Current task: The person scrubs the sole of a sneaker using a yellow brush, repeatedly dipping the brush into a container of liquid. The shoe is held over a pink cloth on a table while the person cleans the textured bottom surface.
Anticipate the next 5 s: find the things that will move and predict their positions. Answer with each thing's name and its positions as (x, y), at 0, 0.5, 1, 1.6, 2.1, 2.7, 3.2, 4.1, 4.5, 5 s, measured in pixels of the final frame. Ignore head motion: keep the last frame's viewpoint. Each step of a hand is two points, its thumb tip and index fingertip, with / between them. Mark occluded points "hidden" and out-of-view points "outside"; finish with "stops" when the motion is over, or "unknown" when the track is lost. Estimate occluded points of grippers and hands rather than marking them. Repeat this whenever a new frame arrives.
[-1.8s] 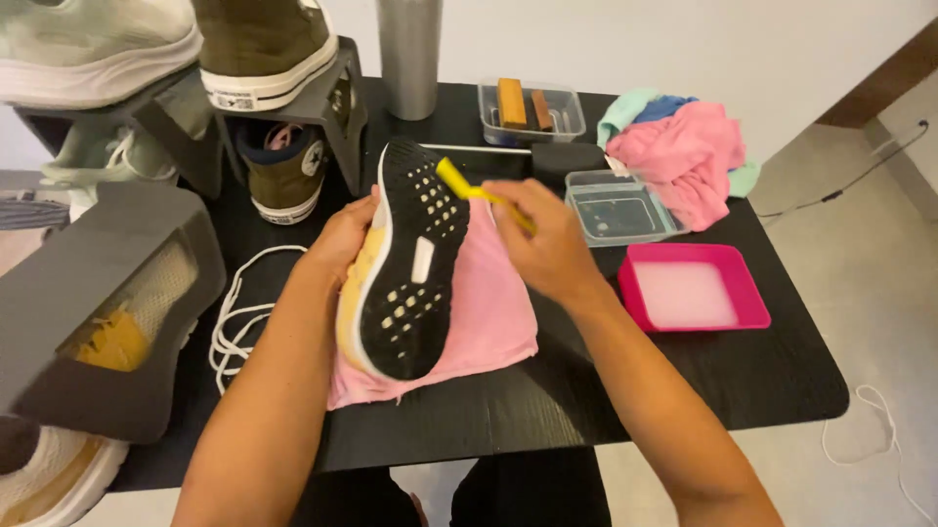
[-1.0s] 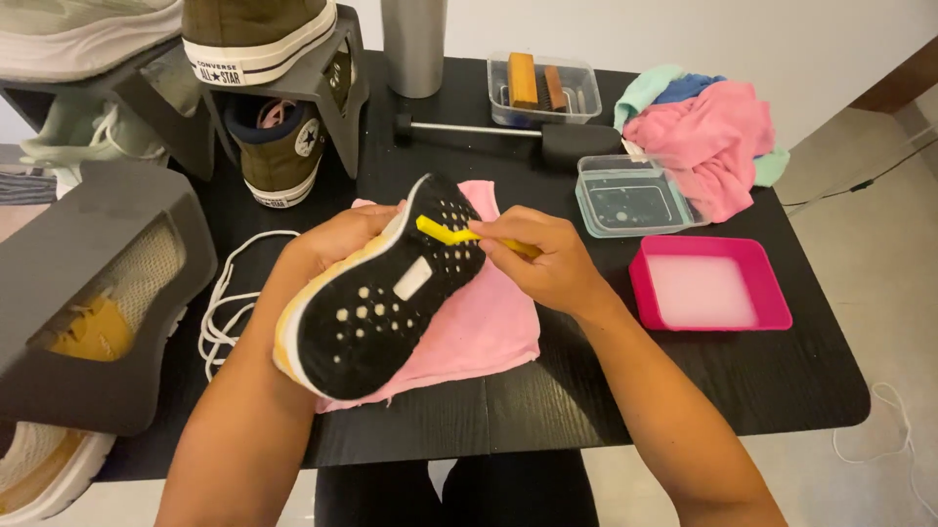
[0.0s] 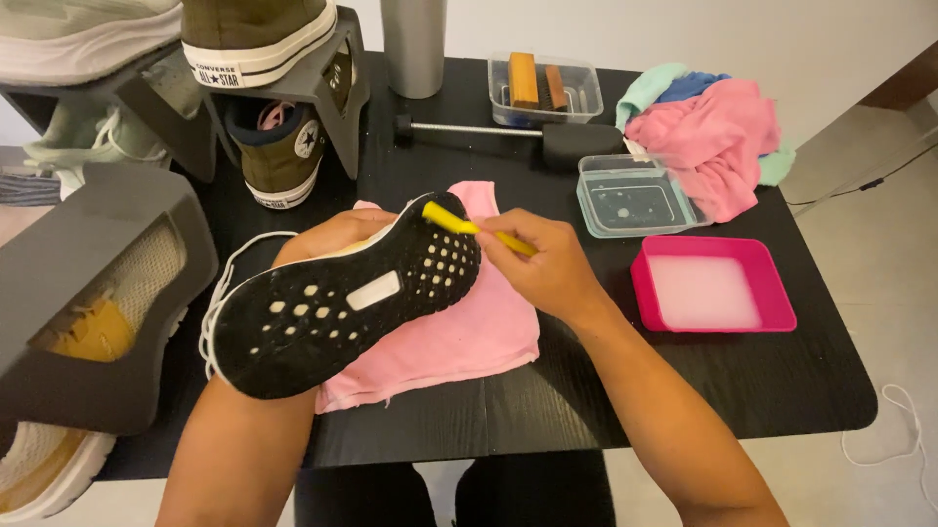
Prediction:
yellow sneaker with black sole: (352, 296) (351, 291) (354, 296) (360, 287) (357, 291) (358, 298) (354, 293) (334, 286) (327, 284) (345, 268)
yellow brush: (473, 228) (466, 233) (454, 260) (476, 217) (486, 213) (473, 216) (478, 205) (488, 201) (489, 205) (481, 224)
left hand: (396, 258)/(415, 238) (393, 246)/(405, 224) (398, 266)/(415, 233) (399, 249)/(415, 223) (394, 255)/(412, 233) (398, 239)/(415, 222) (397, 234)/(416, 221) (350, 269)/(389, 241) (357, 258)/(384, 247) (361, 170)/(385, 175)
right hand: (483, 237)/(476, 228) (477, 245)/(472, 233) (460, 269)/(456, 253) (488, 229)/(483, 217) (497, 221)/(491, 212) (486, 226)/(480, 216) (490, 216)/(485, 208) (501, 211)/(495, 203) (502, 213)/(496, 206) (491, 231)/(484, 223)

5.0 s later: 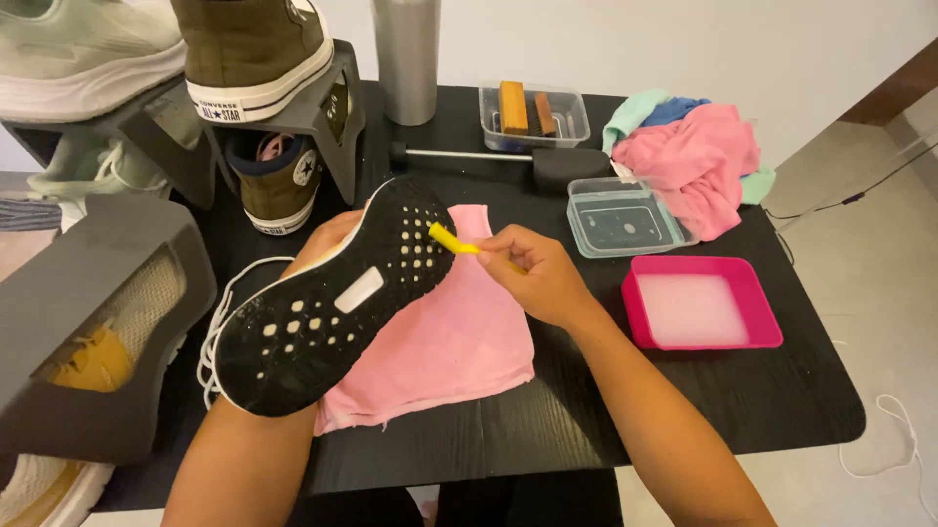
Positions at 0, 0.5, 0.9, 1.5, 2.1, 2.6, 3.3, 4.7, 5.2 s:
yellow sneaker with black sole: (340, 294) (375, 276) (379, 277) (390, 285) (395, 280) (398, 281) stops
yellow brush: (473, 249) (477, 238) (470, 256) (459, 313) (454, 290) (450, 301) (447, 327) (442, 349) (436, 389)
left hand: (356, 198)/(379, 202) (367, 193)/(386, 193) (368, 201)/(392, 204) (367, 199)/(395, 203) (373, 197)/(400, 210) (387, 201)/(408, 210) (390, 203)/(407, 214) stops
right hand: (483, 256)/(476, 248) (489, 246)/(483, 239) (480, 267)/(471, 257) (469, 322)/(462, 315) (468, 297)/(452, 288) (460, 309)/(452, 303) (456, 333)/(454, 332) (455, 354)/(440, 352) (455, 388)/(447, 397)

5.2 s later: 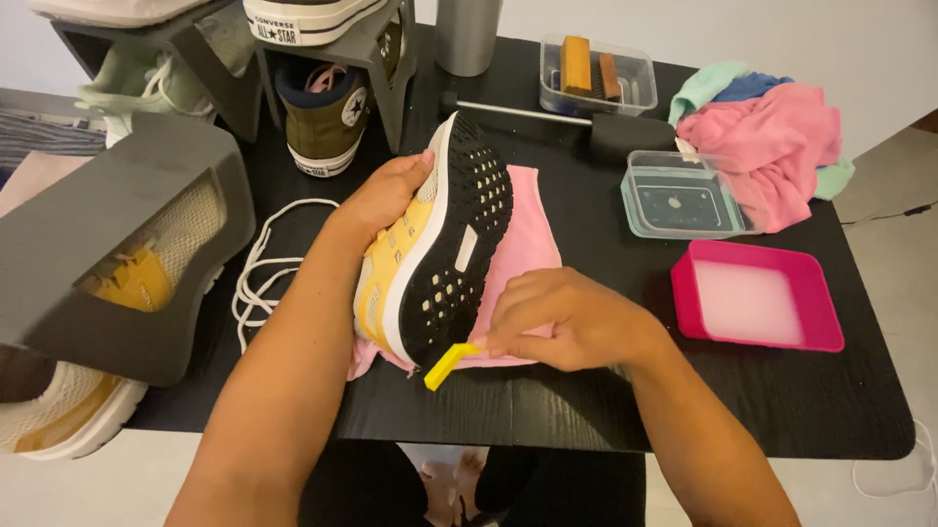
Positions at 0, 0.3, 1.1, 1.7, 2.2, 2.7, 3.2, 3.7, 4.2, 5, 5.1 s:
yellow brush: (472, 350) (500, 296) (506, 300) (498, 301) (497, 278) (512, 253) (515, 242) (519, 234) (525, 239) (506, 238) (501, 270)
left hand: (435, 155)/(455, 174) (434, 153)/(452, 170) (414, 146)/(440, 158) (414, 153)/(436, 162) (420, 155)/(442, 164) (423, 152)/(444, 166) (426, 150)/(448, 165) (434, 154)/(451, 167) (435, 156)/(452, 173) (429, 149)/(447, 172) (430, 148)/(449, 174)
right hand: (492, 351)/(483, 359) (516, 297)/(513, 304) (517, 303)/(508, 301) (507, 308)/(499, 303) (504, 287)/(499, 282) (514, 260)/(512, 255) (524, 251)/(519, 250) (530, 238)/(521, 227) (536, 245)/(526, 244) (511, 248)/(505, 238) (502, 277)/(500, 268)

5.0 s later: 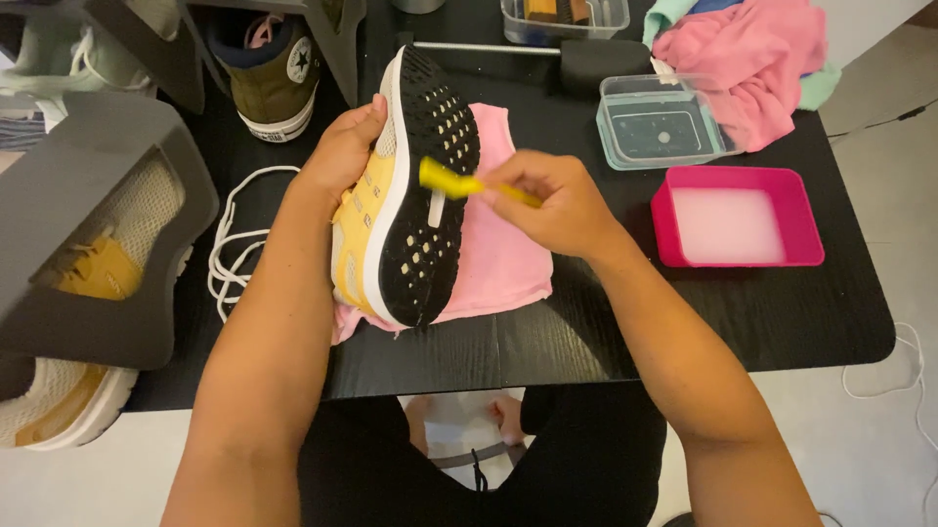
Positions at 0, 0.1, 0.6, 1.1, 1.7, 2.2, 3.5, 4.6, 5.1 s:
yellow sneaker with black sole: (405, 190) (405, 193) (408, 198) (408, 191) (375, 142) (303, 77) (353, 74) stops
yellow brush: (476, 186) (474, 219) (478, 183) (492, 145) (479, 165) (475, 178) (469, 161) (622, 79) (684, 111)
left hand: (387, 101)/(411, 124) (389, 100)/(414, 125) (395, 109)/(416, 133) (387, 102)/(414, 115) (296, 41)/(323, 36) (198, 52)/(223, 53) (283, 77)/(310, 123) stops
right hand: (483, 196)/(475, 186) (476, 227)/(473, 217) (489, 190)/(481, 183) (511, 157)/(496, 134) (496, 184)/(484, 163) (490, 189)/(485, 171) (488, 169)/(499, 208) (627, 101)/(635, 84) (688, 138)/(688, 116)

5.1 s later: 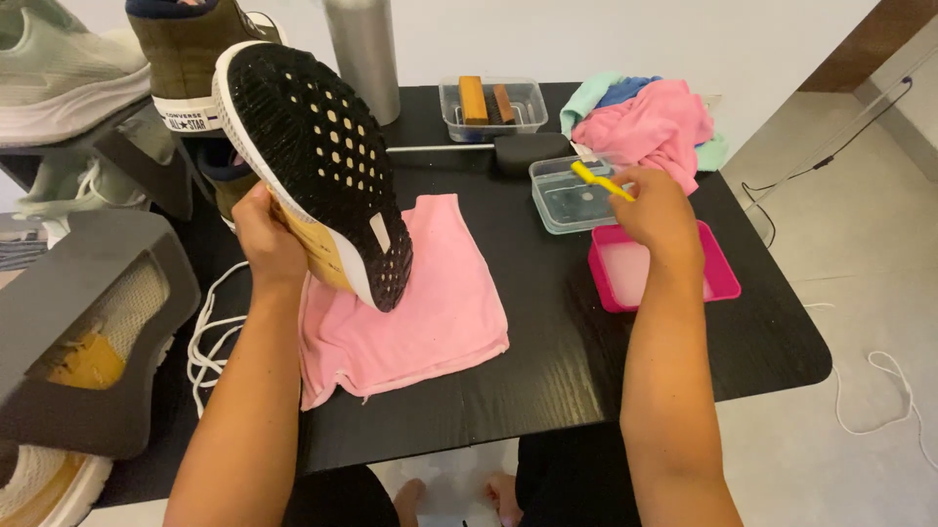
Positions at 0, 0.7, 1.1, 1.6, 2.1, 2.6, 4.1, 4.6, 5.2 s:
yellow brush: (605, 183) (605, 212) (589, 216) (572, 202) (581, 183) (666, 185) (666, 193) stops
right hand: (613, 204)/(610, 186) (626, 230)/(615, 217) (614, 228)/(601, 221) (593, 217)/(580, 211) (600, 201)/(587, 193) (690, 205)/(685, 194) (693, 207)/(691, 197) stops

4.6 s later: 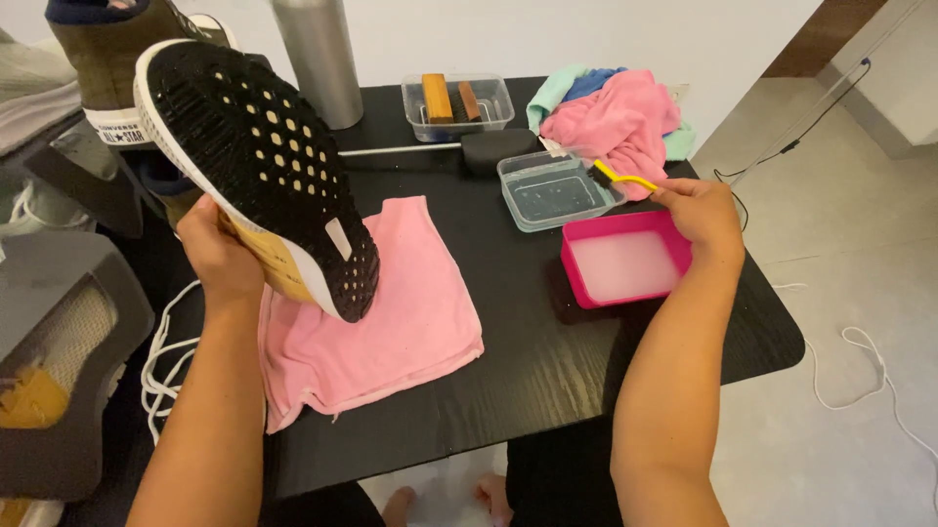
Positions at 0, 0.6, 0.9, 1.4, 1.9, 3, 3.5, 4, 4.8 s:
yellow sneaker with black sole: (265, 181) (268, 182) (270, 181) (282, 188) (288, 194) (305, 202) (268, 194) (284, 202) (270, 195)
yellow brush: (633, 180) (635, 181) (639, 142) (441, 111) (277, 83) (336, 150) (327, 174) (317, 204) (358, 196)
left hand: (210, 202)/(242, 224) (212, 202)/(239, 227) (213, 201)/(232, 229) (223, 198)/(249, 228) (222, 200)/(257, 222) (236, 212)/(276, 234) (188, 188)/(251, 187) (220, 207)/(257, 204) (207, 204)/(242, 203)
right hand: (658, 195)/(658, 186) (662, 198)/(662, 191) (665, 165)/(658, 155) (470, 137)/(464, 113) (318, 106)/(281, 70) (362, 160)/(326, 144) (346, 178)/(324, 178) (327, 216)/(317, 211) (370, 196)/(358, 201)

